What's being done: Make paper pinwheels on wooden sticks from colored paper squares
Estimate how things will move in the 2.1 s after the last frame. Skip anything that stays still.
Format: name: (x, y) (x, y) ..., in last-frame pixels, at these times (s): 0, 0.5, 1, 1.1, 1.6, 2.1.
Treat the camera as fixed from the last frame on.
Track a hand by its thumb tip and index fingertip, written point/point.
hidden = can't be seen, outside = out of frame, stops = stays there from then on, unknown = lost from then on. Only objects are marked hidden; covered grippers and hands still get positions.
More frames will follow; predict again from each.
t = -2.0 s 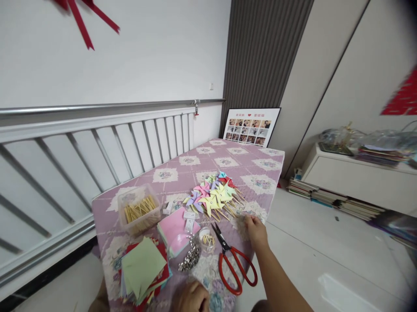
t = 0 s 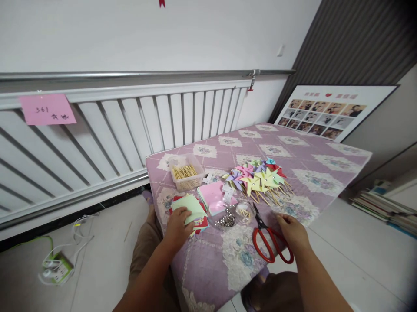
light green paper square: (189, 208) (189, 208) (187, 209) (188, 210) (206, 237) (214, 232)
left hand: (191, 222)/(191, 213) (182, 208)/(184, 211) (176, 204)/(179, 203) (176, 206)/(179, 205) (192, 244)/(202, 242) (212, 259)/(213, 244)
right hand: (276, 215)/(276, 218) (276, 215)/(276, 217) (268, 220)/(266, 218) (250, 225)/(247, 223) (212, 236)/(210, 231) (224, 236)/(224, 231)

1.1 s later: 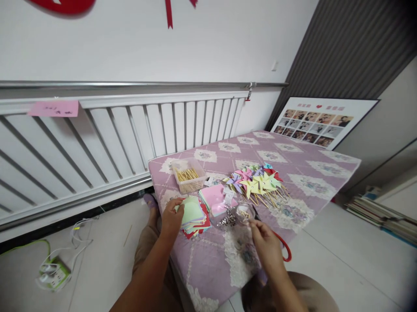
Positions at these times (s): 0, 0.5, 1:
light green paper square: (192, 210) (210, 234) (218, 230)
left hand: (182, 206)/(184, 205) (197, 240)/(208, 237) (217, 253)/(217, 240)
right hand: (250, 223)/(248, 222) (217, 231)/(214, 228) (228, 231)/(227, 227)

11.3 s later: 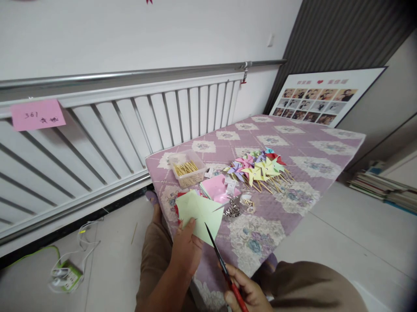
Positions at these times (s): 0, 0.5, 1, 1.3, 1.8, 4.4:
light green paper square: (205, 218) (205, 217) (197, 221) (211, 247) (225, 237) (205, 217)
red-handled scissors: (225, 271) (226, 271) (236, 256) (242, 246) (252, 243) hidden
left hand: (194, 218)/(193, 207) (193, 218)/(192, 207) (189, 214)/(191, 208) (206, 233)/(212, 232) (205, 242)/(215, 235) (204, 217)/(200, 207)

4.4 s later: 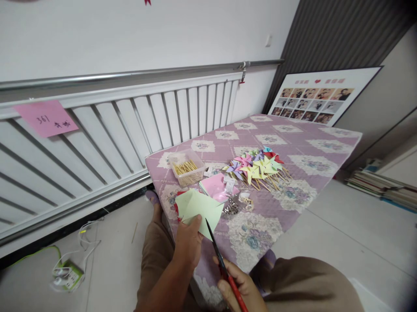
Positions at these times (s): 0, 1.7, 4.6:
red-handled scissors: hidden (254, 252) (221, 270)

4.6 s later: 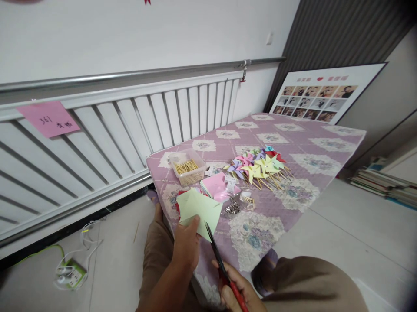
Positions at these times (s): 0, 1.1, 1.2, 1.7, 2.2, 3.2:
light green paper square: (202, 214) (206, 217) (206, 216) (205, 216) (206, 217) (207, 228)
left hand: (200, 215)/(199, 207) (204, 218)/(204, 212) (204, 218)/(203, 211) (204, 217)/(204, 212) (205, 218)/(206, 217) (204, 225)/(206, 218)

